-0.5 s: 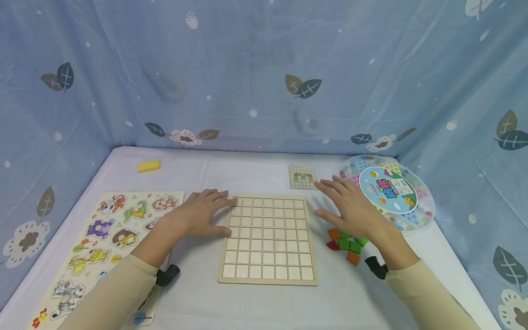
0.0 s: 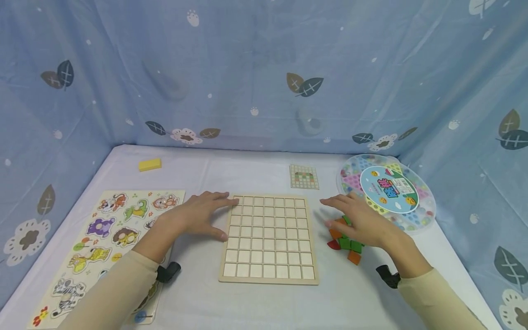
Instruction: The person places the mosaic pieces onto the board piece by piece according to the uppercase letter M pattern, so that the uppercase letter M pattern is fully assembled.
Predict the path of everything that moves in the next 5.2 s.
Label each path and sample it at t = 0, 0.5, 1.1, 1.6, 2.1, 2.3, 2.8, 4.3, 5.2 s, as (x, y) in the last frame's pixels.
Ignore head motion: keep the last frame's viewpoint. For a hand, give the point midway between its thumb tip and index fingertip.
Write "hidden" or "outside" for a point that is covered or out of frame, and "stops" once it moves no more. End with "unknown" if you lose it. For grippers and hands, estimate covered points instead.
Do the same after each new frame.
red quarter-circle mosaic piece: (333, 245) (333, 245) (333, 245) (332, 242) (326, 234) (323, 230) (312, 221) (269, 213) (254, 214)
right hand: (325, 214) (326, 235) (330, 248) (331, 246) (326, 237) (324, 233) (313, 225) (269, 216) (253, 220)

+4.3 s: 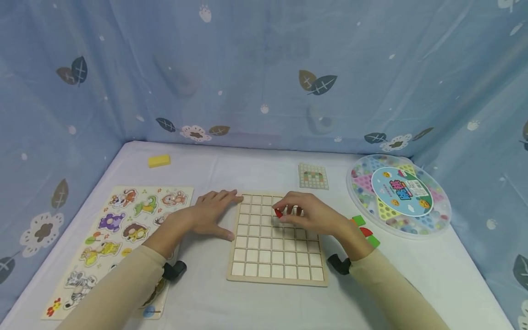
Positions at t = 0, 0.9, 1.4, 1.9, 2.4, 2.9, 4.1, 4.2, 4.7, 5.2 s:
red quarter-circle mosaic piece: (278, 213) (263, 213) (259, 214) (257, 215) (257, 221) stops
right hand: (278, 216) (262, 219) (256, 219) (255, 220) (256, 221) (254, 222) (259, 224) (261, 224) (275, 222) (301, 221)

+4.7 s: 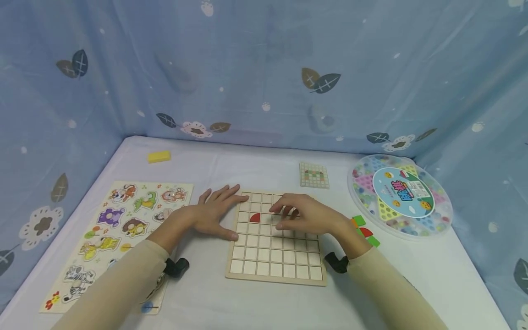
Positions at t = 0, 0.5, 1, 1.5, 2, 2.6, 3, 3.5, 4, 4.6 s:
green square mosaic piece: (355, 247) (355, 247) (355, 247) (355, 247) (355, 247) (356, 246) (356, 244) (351, 236) (345, 229) (338, 223)
right hand: (274, 221) (301, 220) (325, 225) (340, 235) (347, 241) (351, 248) (353, 247) (350, 239) (346, 232) (339, 227)

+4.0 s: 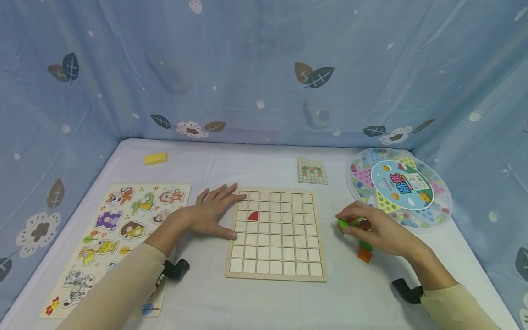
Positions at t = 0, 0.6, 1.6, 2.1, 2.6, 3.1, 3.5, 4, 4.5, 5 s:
green square mosaic piece: (342, 225) (336, 219) (314, 209) (303, 206) (294, 203) (285, 201) (280, 201) (271, 204) (268, 206) (265, 211)
right hand: (344, 227) (337, 223) (315, 213) (304, 210) (296, 206) (286, 204) (280, 205) (271, 206) (267, 210) (262, 215)

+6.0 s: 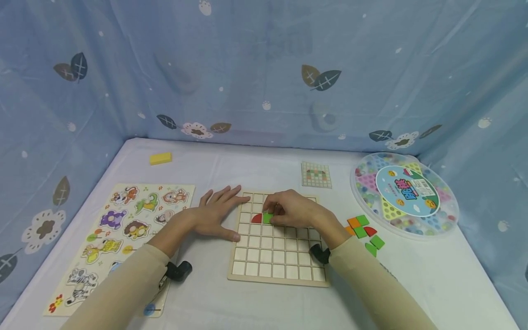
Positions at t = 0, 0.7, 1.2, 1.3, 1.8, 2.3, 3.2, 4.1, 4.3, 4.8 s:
right hand: (267, 218) (271, 218) (288, 215) (291, 215) (310, 216) (328, 220) (357, 232) (365, 237) (364, 236) (358, 230)

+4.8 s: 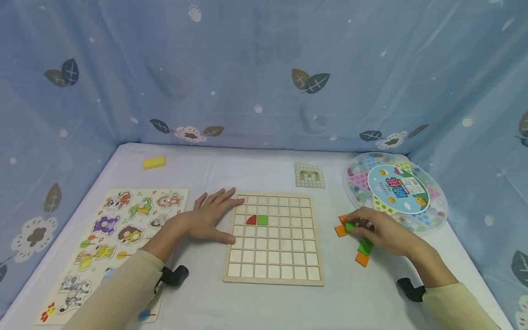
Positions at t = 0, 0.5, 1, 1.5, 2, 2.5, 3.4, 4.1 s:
green square mosaic piece: (350, 226) (344, 218) (337, 220) (329, 225) stops
orange square mosaic piece: (341, 231) (341, 231) (341, 231) (341, 231) (341, 231) (341, 230) (341, 221) (332, 208)
right hand: (350, 228) (346, 219) (340, 221) (332, 225) (336, 231) (341, 231) (343, 223) (334, 212)

